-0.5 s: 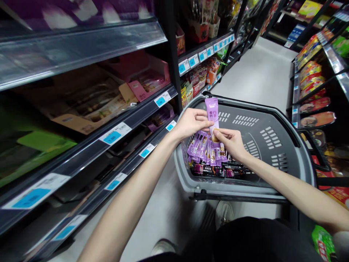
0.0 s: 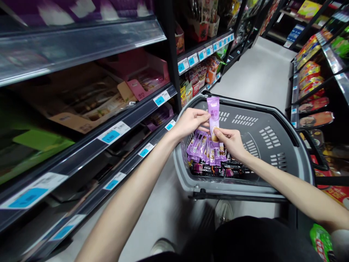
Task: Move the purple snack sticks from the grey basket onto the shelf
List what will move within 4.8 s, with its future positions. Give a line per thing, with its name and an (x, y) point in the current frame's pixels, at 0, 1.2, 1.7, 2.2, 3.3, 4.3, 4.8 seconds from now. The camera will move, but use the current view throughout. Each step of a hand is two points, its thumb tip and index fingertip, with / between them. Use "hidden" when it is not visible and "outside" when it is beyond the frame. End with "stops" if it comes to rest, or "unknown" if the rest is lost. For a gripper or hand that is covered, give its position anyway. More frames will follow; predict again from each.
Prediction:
left hand: (216, 115)/(213, 122) (215, 113)/(210, 120) (211, 110)/(210, 116) (215, 112)/(214, 111) (217, 121)/(217, 112) (210, 126)/(217, 109) (215, 125)/(216, 110)
right hand: (214, 130)/(213, 140) (206, 146)/(208, 135) (206, 143)/(209, 138) (211, 136)/(210, 134) (210, 139)/(207, 136) (210, 138)/(207, 135) (208, 144)/(212, 134)

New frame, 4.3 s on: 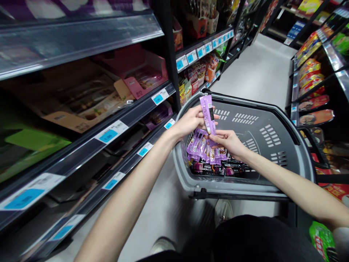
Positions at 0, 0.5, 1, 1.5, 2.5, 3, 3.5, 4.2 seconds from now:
purple snack stick: (208, 116) (209, 117) (208, 105) (212, 107) (153, 137) (163, 118) hidden hidden
left hand: (209, 124)/(216, 108) (215, 124)/(216, 108) (215, 121)/(212, 101) (216, 117)/(213, 111) (152, 134)/(143, 138) (155, 126)/(159, 120) (161, 120)/(161, 119) (167, 131)/(169, 134)
right hand: (209, 136)/(206, 133) (207, 143)/(212, 133) (216, 129)/(215, 125) (213, 130)/(208, 126) (212, 132)/(210, 136) (212, 131)/(210, 137) (214, 125)/(213, 131) (214, 171)/(211, 164)

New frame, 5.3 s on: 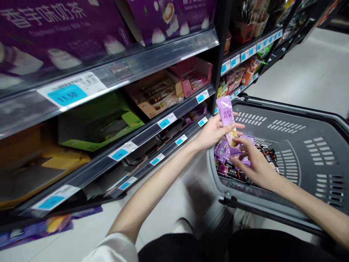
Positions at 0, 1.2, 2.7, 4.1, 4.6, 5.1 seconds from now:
purple snack stick: (228, 122) (228, 142) (230, 138) (243, 132) (254, 151) (253, 150)
left hand: (241, 124)/(238, 116) (233, 115)/(243, 133) (244, 131)/(240, 124) (242, 136)/(243, 131) (239, 152)/(250, 149) (236, 150)/(250, 150)
right hand: (232, 158)/(231, 144) (221, 168)/(229, 172) (224, 164)/(232, 165) (232, 155)/(236, 154) (229, 160)/(229, 168) (228, 159)/(229, 169)

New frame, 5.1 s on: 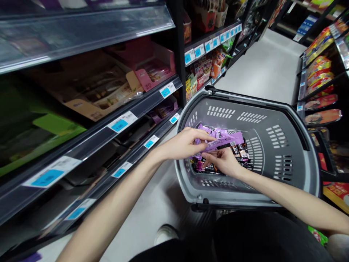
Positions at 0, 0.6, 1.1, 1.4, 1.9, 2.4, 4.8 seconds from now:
purple snack stick: (222, 142) (223, 132) (225, 118) (225, 118) (185, 108) (162, 143) hidden
left hand: (207, 144)/(220, 142) (211, 143)/(220, 132) (212, 127)/(211, 132) (211, 126)/(208, 122) (166, 107)/(167, 108) (152, 141)/(151, 139) (214, 155)/(214, 157)
right hand: (200, 155)/(203, 164) (212, 139)/(210, 143) (231, 110)/(225, 122) (232, 111)/(225, 123) (237, 108)/(226, 120) (225, 115)/(220, 127) unknown

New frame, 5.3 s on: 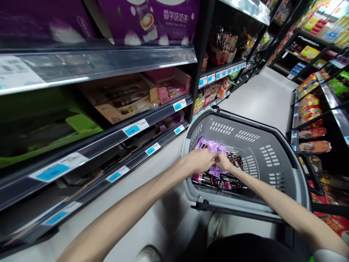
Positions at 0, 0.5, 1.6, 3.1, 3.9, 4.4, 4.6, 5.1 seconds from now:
purple snack stick: hidden (227, 126) (222, 135) (223, 135) (223, 134) (229, 133) (227, 137) (227, 136)
left hand: (213, 161)/(211, 159) (222, 153)/(216, 153) (221, 153)/(209, 160) (219, 148)/(209, 159) (219, 148)/(214, 154) (223, 155)/(214, 150) (221, 150)/(220, 149) (219, 147)/(221, 148)
right hand: (213, 163)/(212, 162) (221, 143)/(229, 133) (220, 144)/(216, 143) (219, 148)/(219, 143) (222, 143)/(220, 142) (223, 142)/(228, 142) (222, 145)/(226, 138) (222, 143)/(225, 141)

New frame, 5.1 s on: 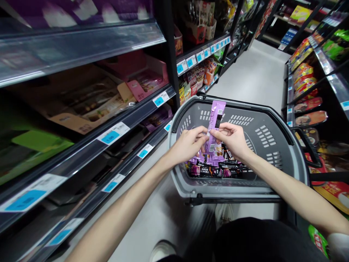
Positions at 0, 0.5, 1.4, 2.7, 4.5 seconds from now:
left hand: (209, 138)/(212, 138) (207, 136)/(213, 135) (200, 132)/(209, 128) (209, 151)/(209, 150) (154, 119)/(151, 117)
right hand: (210, 133)/(215, 130) (210, 133)/(214, 130) (209, 134)/(212, 133) (222, 118)/(210, 129) unknown

